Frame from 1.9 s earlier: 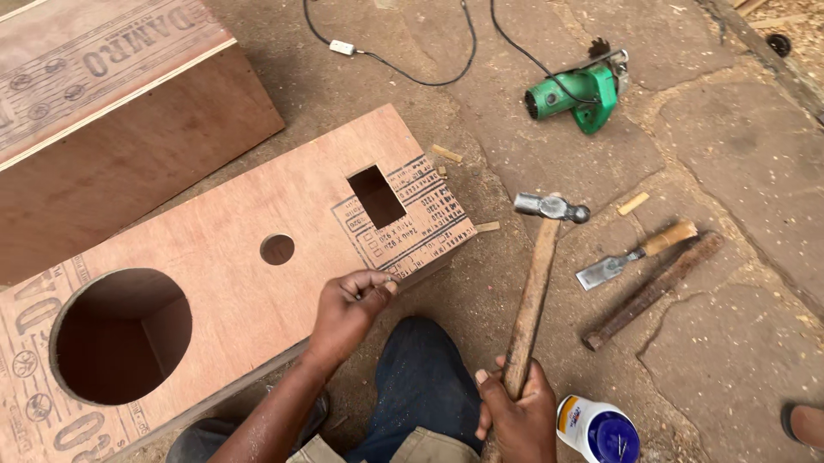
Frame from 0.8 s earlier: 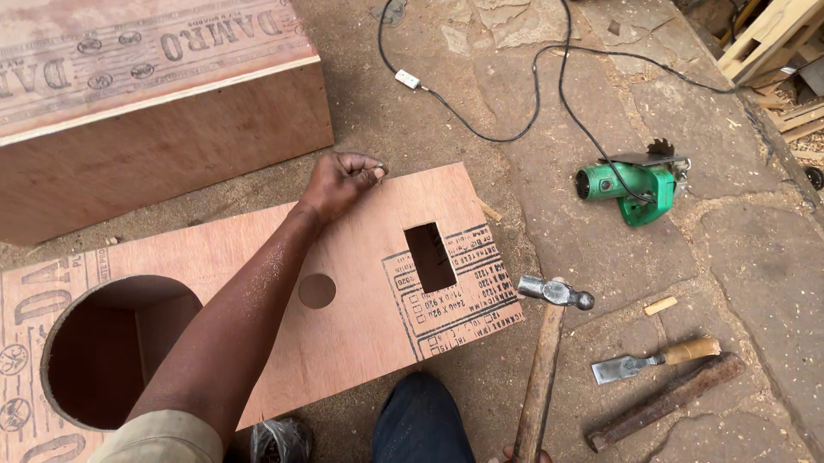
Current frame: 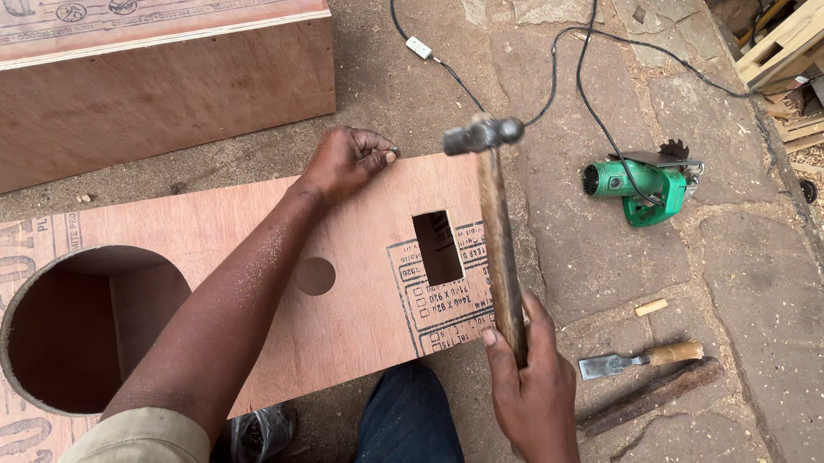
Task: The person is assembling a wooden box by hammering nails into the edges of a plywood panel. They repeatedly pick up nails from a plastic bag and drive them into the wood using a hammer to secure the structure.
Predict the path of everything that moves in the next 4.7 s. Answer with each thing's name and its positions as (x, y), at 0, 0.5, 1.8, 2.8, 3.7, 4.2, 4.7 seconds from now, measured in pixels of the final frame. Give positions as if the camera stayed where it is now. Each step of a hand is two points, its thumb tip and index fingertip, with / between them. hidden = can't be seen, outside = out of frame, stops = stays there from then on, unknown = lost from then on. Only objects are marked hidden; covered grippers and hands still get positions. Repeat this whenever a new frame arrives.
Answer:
ball-peen hammer with wooden handle: (498, 238) (468, 186) outside (526, 225) (683, 264) (437, 205) (474, 158)
left hand: (391, 158)/(393, 155) (392, 160)/(393, 156) (374, 171)/(365, 174) (377, 167)/(363, 176) (369, 151)/(352, 169) (357, 138)/(341, 165) (353, 142)/(343, 157)
right hand: (493, 333)/(519, 294) (474, 291)/(496, 233) outside (511, 332)/(547, 287) (526, 289)/(568, 252) (468, 280)/(492, 227) (480, 271)/(506, 217)

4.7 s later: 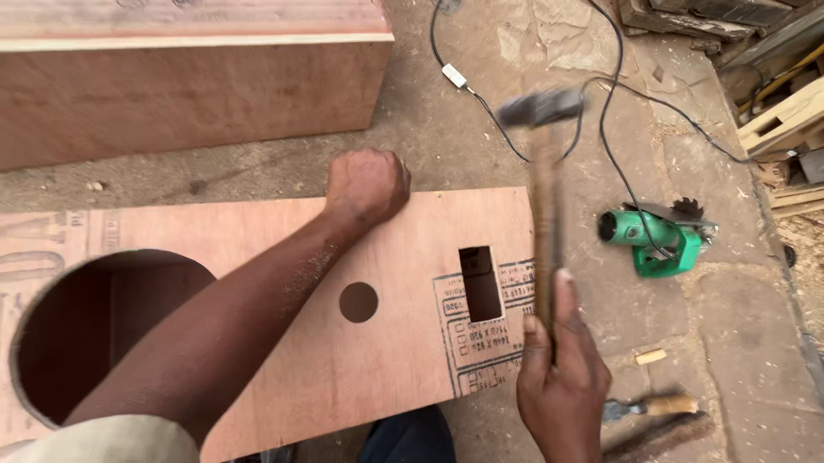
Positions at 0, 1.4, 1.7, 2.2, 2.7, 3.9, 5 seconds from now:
ball-peen hammer with wooden handle: (546, 219) (436, 452) outside outside outside (494, 370) (432, 256)
small steel nail: hidden hidden hidden hidden outside (356, 189) (372, 192)
left hand: (402, 174)/(387, 185) outside outside outside outside (354, 199)/(360, 191) (366, 201)/(367, 200)
right hand: (537, 329)/(578, 284) outside outside outside outside outside/(470, 443) (441, 347)/(455, 292)

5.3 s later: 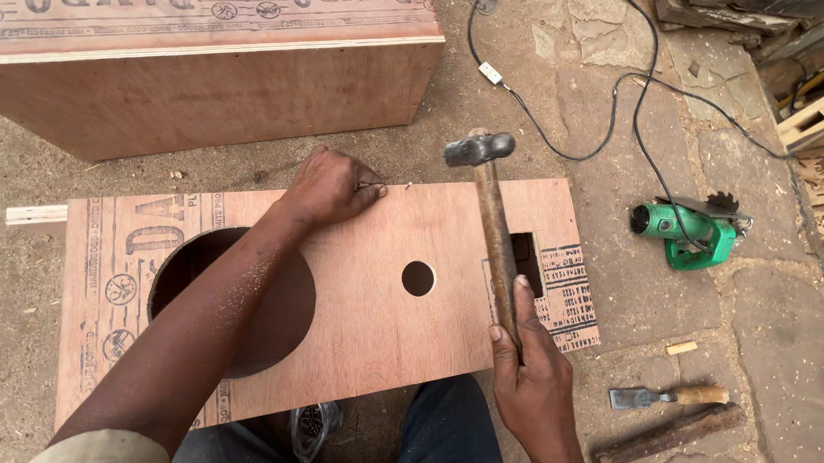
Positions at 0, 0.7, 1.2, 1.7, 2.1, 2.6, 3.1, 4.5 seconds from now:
ball-peen hammer with wooden handle: (497, 238) (563, 241) (467, 241) (455, 218) (495, 203) (472, 231) (455, 248) (467, 361)
left hand: (386, 190)/(383, 189) (358, 172)/(345, 187) (356, 174)/(344, 194) (360, 183)/(346, 201) (357, 185)/(344, 198) (351, 186)/(342, 205) (322, 177)/(328, 199) (342, 450)/(356, 444)
right hand: (496, 328)/(518, 279) (510, 331)/(552, 286) (488, 326)/(517, 283) (486, 316)/(506, 268) (499, 315)/(527, 274) (480, 321)/(503, 273) (480, 337)/(499, 284) outside/(416, 423)

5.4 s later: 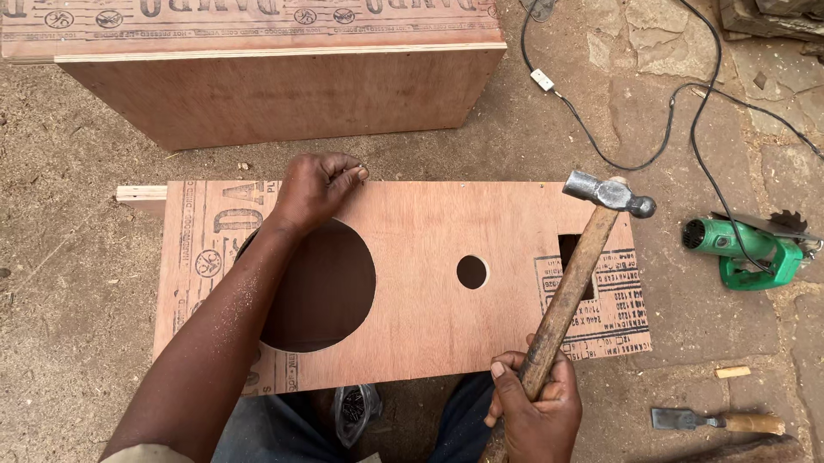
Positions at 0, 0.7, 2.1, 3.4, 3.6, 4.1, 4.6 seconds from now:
ball-peen hammer with wooden handle: (570, 289) (453, 235) (503, 225) (660, 275) (419, 228) (501, 196) (679, 284)
left hand: (362, 173)/(360, 172) (368, 180)/(367, 177) (322, 239)/(309, 195) (318, 218)/(308, 193) (316, 211)/(309, 189) stops
right hand: (501, 366)/(527, 343) (459, 327)/(485, 279) (485, 282)/(496, 280) (543, 304)/(591, 281) (445, 315)/(463, 266) (502, 313)/(538, 267) (492, 314)/(520, 274)

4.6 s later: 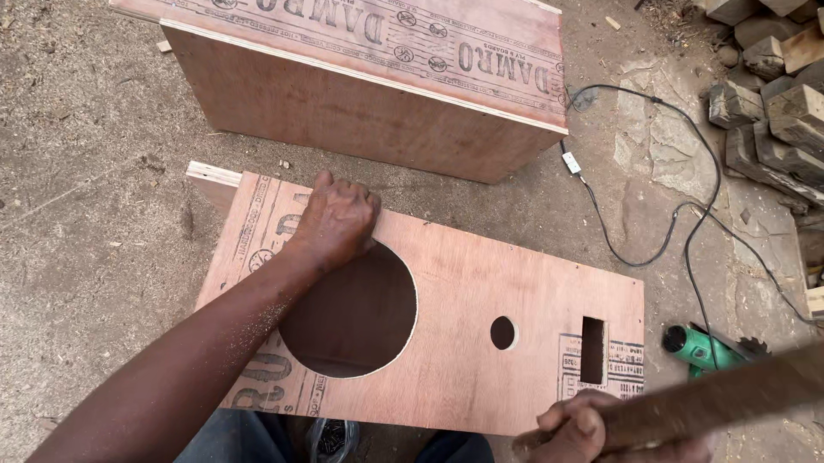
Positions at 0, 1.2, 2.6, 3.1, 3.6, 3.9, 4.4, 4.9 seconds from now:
ball-peen hammer with wooden handle: (721, 399) (560, 299) (386, 427) (444, 417) (477, 363) (475, 354) (465, 329) (359, 230)
small steel nail: hidden hidden outside outside (294, 189) (301, 174) (300, 178) (305, 184)
left hand: (364, 224)/(364, 211) (362, 216)/(363, 205) outside outside (287, 197)/(289, 193) (297, 181)/(299, 175) (299, 183)/(300, 180) (304, 186)/(308, 180)
right hand: (528, 378)/(561, 347) (490, 376)/(518, 327) outside outside outside/(448, 443) (424, 449)/(448, 432) (420, 419)/(444, 404) (401, 320)/(404, 250)

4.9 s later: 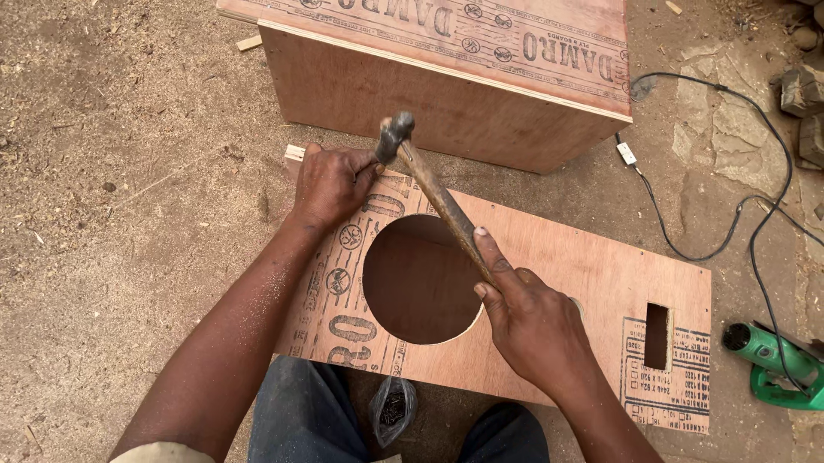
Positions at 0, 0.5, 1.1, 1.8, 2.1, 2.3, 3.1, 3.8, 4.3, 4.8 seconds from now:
ball-peen hammer with wooden handle: (444, 206) (455, 195) (552, 223) (499, 191) (477, 166) (431, 206) (447, 226) (673, 289) (417, 215) (453, 238)
left hand: (381, 169)/(384, 164) (372, 164)/(380, 163) (319, 165)/(335, 158) (333, 162)/(338, 158) (328, 163)/(341, 154) (330, 169)/(334, 164) (334, 169)/(331, 176) (308, 183)/(347, 172) (316, 169)/(344, 162) (228, 276)/(250, 243)
right hand: (483, 289)/(486, 224) (482, 287)/(492, 227) (541, 317)/(581, 272) (492, 293)/(520, 237) (498, 269)/(522, 212) (476, 278)/(493, 222) (484, 292)/(501, 242) (512, 307)/(542, 266) (460, 291)/(468, 238) (434, 331)/(460, 297)

